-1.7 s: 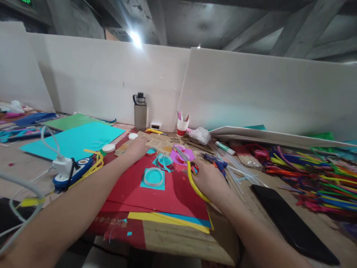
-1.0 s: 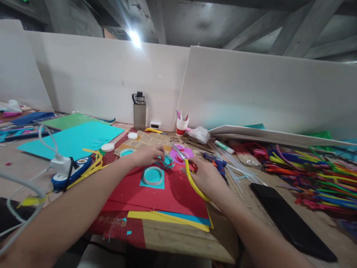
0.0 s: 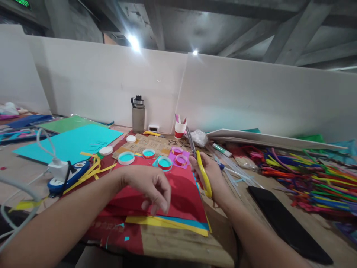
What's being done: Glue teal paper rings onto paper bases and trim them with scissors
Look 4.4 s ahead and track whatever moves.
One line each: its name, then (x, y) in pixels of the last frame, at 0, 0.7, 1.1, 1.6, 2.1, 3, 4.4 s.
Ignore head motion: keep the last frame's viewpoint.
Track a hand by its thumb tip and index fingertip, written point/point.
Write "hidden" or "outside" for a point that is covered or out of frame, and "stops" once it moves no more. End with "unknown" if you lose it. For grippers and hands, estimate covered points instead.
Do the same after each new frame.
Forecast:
yellow-handled scissors: (199, 161) (197, 161) (187, 167) (196, 161) (188, 166) (183, 170) (186, 168)
teal paper square with glued ring: (155, 180) (160, 180) (169, 180) (174, 167) (163, 157) (161, 156) (164, 154)
left hand: (169, 209)/(169, 215) (159, 169)/(157, 171) (164, 168)/(166, 169) (173, 158)/(178, 161) (159, 146)/(163, 147) stops
right hand: (189, 159)/(189, 158) (186, 162)/(187, 155) (177, 172)/(179, 162) (183, 164)/(190, 154) (179, 167)/(180, 160) (177, 172)/(175, 166) (178, 170)/(181, 173)

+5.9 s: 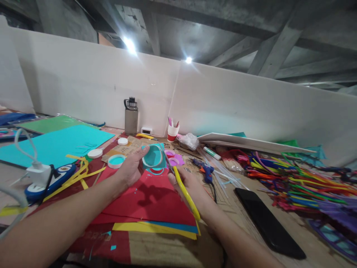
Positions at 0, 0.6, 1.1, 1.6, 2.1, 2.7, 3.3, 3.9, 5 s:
left hand: (150, 147)/(155, 147) (153, 148)/(158, 150) (151, 148)/(157, 149) (154, 151)/(159, 152) (155, 151)/(159, 153) (154, 150)/(157, 153) (152, 148)/(158, 151) (154, 150)/(159, 154) (153, 149)/(158, 154)

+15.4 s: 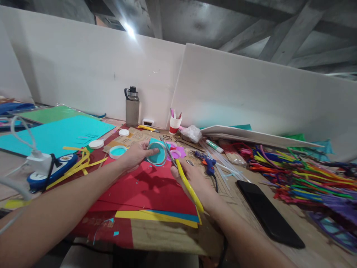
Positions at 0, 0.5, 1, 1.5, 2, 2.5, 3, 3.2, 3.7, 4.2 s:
left hand: (162, 151)/(163, 148) (159, 150)/(162, 148) (159, 151)/(162, 149) (160, 153)/(161, 153) (160, 153)/(162, 152) (161, 154)/(163, 152) (160, 156)/(162, 155) (161, 157)/(162, 156) (161, 156)/(161, 154) (161, 156)/(160, 154)

